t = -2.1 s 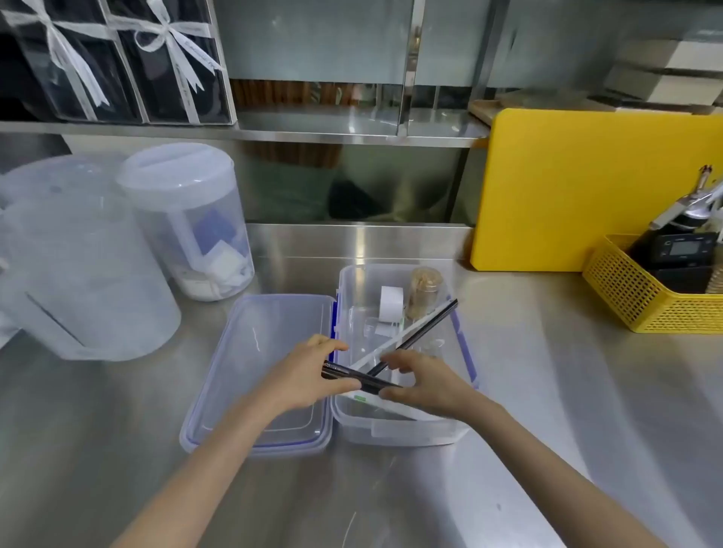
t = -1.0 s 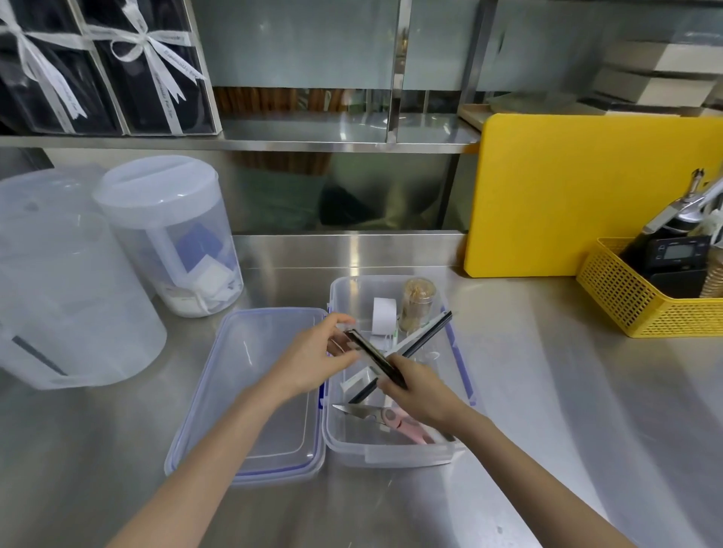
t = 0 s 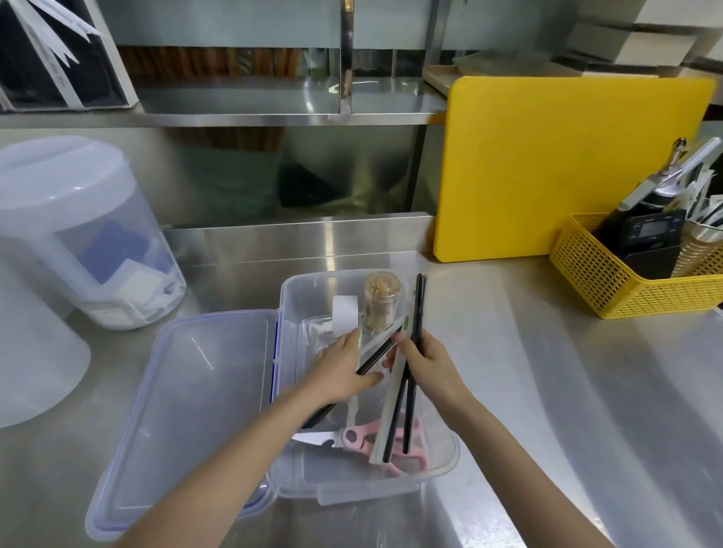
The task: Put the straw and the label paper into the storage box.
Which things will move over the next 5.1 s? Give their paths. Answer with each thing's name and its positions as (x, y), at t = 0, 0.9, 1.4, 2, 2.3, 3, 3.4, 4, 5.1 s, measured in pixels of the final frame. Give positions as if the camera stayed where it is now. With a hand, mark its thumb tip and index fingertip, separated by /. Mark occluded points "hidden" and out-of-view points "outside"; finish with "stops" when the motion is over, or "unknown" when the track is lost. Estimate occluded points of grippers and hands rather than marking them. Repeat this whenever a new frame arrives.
bundle of wrapped black and white straws: (407, 367) (402, 335) (355, 337) (299, 324) (289, 332) (292, 334) (294, 335) (291, 319) (254, 322)
left hand: (384, 372)/(361, 324) (352, 311)/(358, 330) (358, 319)/(365, 297) (318, 312)/(313, 317) (307, 317)/(307, 323) (312, 323)/(317, 328) (311, 320)/(319, 325) (307, 308)/(315, 305) (270, 303)/(273, 313)
right hand: (397, 330)/(390, 341) (393, 301)/(380, 308) (359, 292)/(340, 298) (362, 320)/(358, 334) (353, 375)/(366, 390) (363, 387)/(370, 391) (370, 366)/(375, 372) (313, 329)/(318, 334) (317, 400)/(314, 383)

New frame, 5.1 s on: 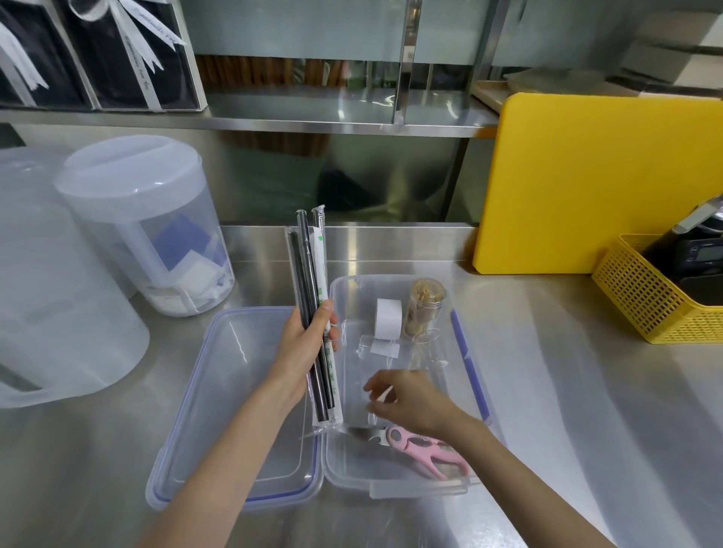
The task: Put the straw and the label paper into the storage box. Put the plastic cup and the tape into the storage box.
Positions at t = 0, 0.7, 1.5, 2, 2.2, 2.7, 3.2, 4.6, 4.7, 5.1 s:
bundle of wrapped black and white straws: (315, 316) (310, 311) (336, 330) (337, 335) (339, 338) (360, 348) (375, 349) (359, 406) stops
pink scissors: (413, 445) (430, 458) (431, 416) stops
small clear plastic cup: (381, 416) (381, 416) (381, 416) (381, 416) (381, 416) (381, 416) (381, 416) (381, 416) (381, 416) (395, 405)
left hand: (330, 299)/(334, 309) (325, 291)/(330, 299) (353, 311)/(355, 324) (357, 317)/(356, 328) (355, 317)/(355, 326) (378, 332)/(366, 313) (366, 332)/(371, 319) (341, 341)/(330, 307) (356, 335)/(349, 301) (374, 357)/(378, 330)
right hand: (367, 397)/(363, 381) (361, 395)/(362, 394) (417, 363)/(417, 367) (421, 367)/(420, 370) (419, 357)/(418, 364) (346, 307)/(358, 317) (371, 310)/(378, 321) (361, 373)/(376, 349) (367, 398)/(378, 361) (384, 409)/(384, 379)

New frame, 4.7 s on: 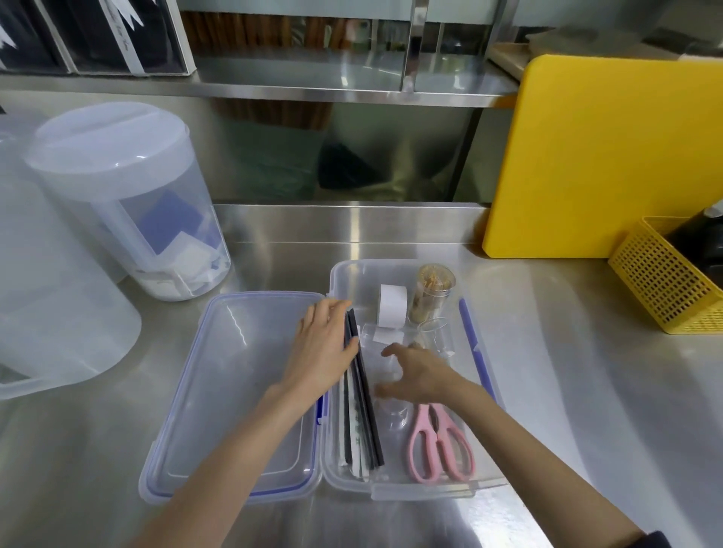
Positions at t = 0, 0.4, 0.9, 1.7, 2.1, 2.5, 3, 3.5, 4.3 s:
small clear plastic cup: (393, 407) (399, 401) (406, 384) (422, 285) (396, 315) (391, 321) (388, 317) (388, 318) (391, 323)
small clear plastic cup: (378, 338) (378, 338) (393, 342) (399, 324) (391, 324) (388, 326) (386, 323) (386, 324) (389, 329)
small clear plastic cup: (435, 338) (435, 338) (435, 338) hidden hidden hidden (429, 336) (427, 341) (402, 299)
left hand: (359, 326)/(351, 288) (377, 347)/(382, 318) (389, 355)/(393, 323) (409, 340)/(389, 306) (403, 334)/(385, 304) (401, 333)/(382, 305) (397, 330)/(378, 303) (397, 332)/(379, 305) (402, 336)/(382, 307)
right hand: (370, 391)/(382, 351) (388, 402)/(388, 370) (399, 384)/(406, 355) (418, 295)/(435, 248) (396, 317)/(421, 270) (410, 313)/(394, 294) (430, 336)/(428, 307) (435, 339)/(427, 324) (413, 299)/(401, 296)

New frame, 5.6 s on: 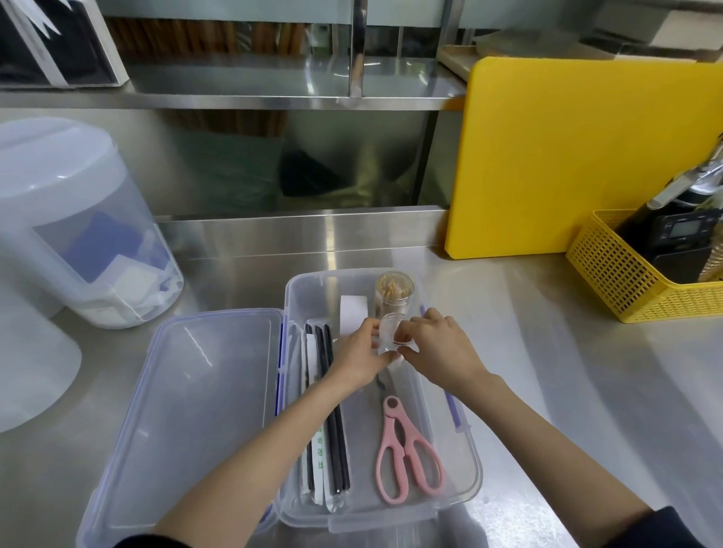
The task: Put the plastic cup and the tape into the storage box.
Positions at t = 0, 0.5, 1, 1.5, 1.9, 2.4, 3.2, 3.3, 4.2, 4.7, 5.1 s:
clear toothpick jar: (393, 298) (393, 298) (393, 298) (389, 297) (387, 297) (388, 290) (389, 291) (390, 291) (370, 319) (355, 386) (349, 405)
small clear plastic cup: (391, 337) (397, 345) stops
left hand: (400, 351)/(386, 326) (402, 359)/(391, 337) (388, 352)/(382, 322) (366, 313)/(346, 286) (370, 308)/(347, 294) (339, 303)/(334, 306) (361, 348)/(352, 301) (355, 350)/(349, 299) (329, 397)/(329, 403) (368, 379)/(346, 323) (359, 389)/(336, 344)
right hand: (401, 337)/(396, 327) (409, 342)/(400, 332) (395, 321)/(395, 319) (376, 296)/(385, 264) (378, 296)/(384, 268) (378, 289)/(383, 258) (381, 287)/(388, 254) (382, 286)/(389, 254) (363, 287)/(373, 269) (343, 341)/(348, 336) (345, 368)/(344, 361)

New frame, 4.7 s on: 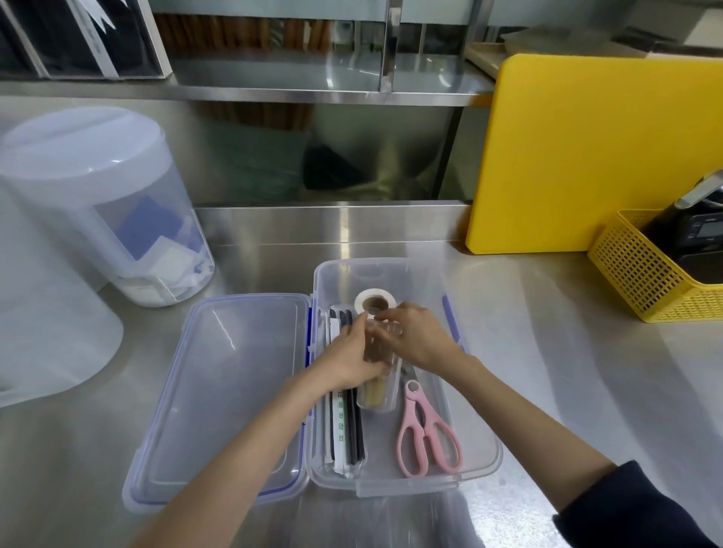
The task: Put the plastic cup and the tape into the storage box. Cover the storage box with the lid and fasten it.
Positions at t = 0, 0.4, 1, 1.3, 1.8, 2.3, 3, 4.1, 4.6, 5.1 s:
clear toothpick jar: (380, 367) (373, 386) (375, 423) (374, 427) (376, 427) (375, 424) (374, 425) (370, 416) stops
small clear plastic cup: (421, 333) (421, 333) (421, 333) (421, 333) (417, 330) (414, 331) (368, 341) (371, 347) stops
small clear plastic cup: (421, 336) (421, 336) (421, 336) (421, 336) (417, 333) (414, 334) (368, 344) (371, 351) stops
small clear plastic cup: (421, 329) (421, 329) (421, 329) (421, 329) (417, 326) (414, 328) (368, 337) stops
left hand: (392, 361)/(371, 308) (382, 371)/(361, 328) (383, 401)/(364, 371) (380, 405)/(363, 381) (386, 396)/(374, 370) (384, 391)/(374, 368) (382, 391)/(372, 366) (363, 348)/(354, 339) (275, 344)/(273, 317) (194, 378)/(188, 353)
right hand: (370, 323)/(373, 321) (369, 350)/(368, 344) (370, 384)/(370, 372) (369, 392)/(366, 370) (408, 334)/(410, 310) (426, 338)/(419, 335) (384, 347)/(365, 342) (386, 345)/(383, 311) (328, 347)/(329, 314) (227, 384)/(246, 345)

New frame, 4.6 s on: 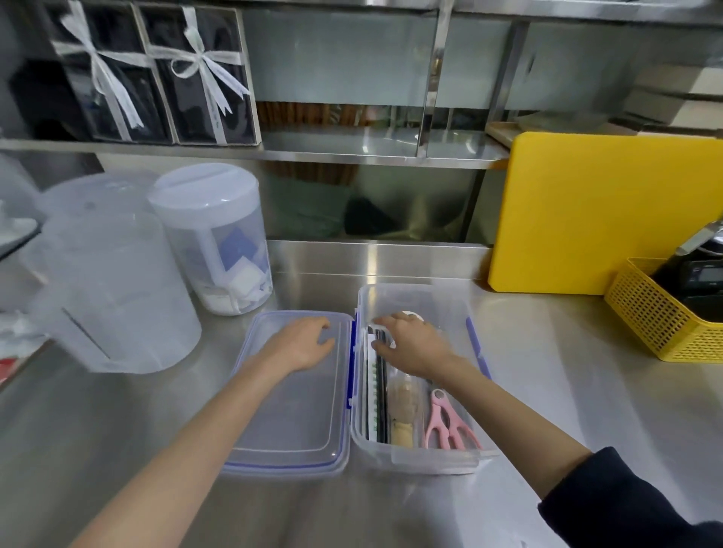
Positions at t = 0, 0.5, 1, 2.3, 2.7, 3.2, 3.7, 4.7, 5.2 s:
clear box lid with blue seal: (288, 390) (288, 390) (284, 388) (259, 364) (273, 351) (358, 341) (415, 356) (421, 366) (419, 364)
left hand: (331, 334)/(328, 317) (266, 358)/(259, 342) (249, 393)/(234, 383) (194, 375)/(198, 372) (207, 365)/(220, 364) (299, 347)/(295, 333) (358, 359)/(352, 343) (366, 370)/(352, 357) (360, 352)/(352, 348)
right hand: (372, 338)/(372, 316) (293, 362)/(305, 338) (300, 413)/(330, 383) (314, 379)/(305, 369) (338, 358)/(336, 344) (421, 362)/(422, 338) (489, 387)/(486, 360) (488, 385)/(496, 366) (485, 367)/(490, 361)

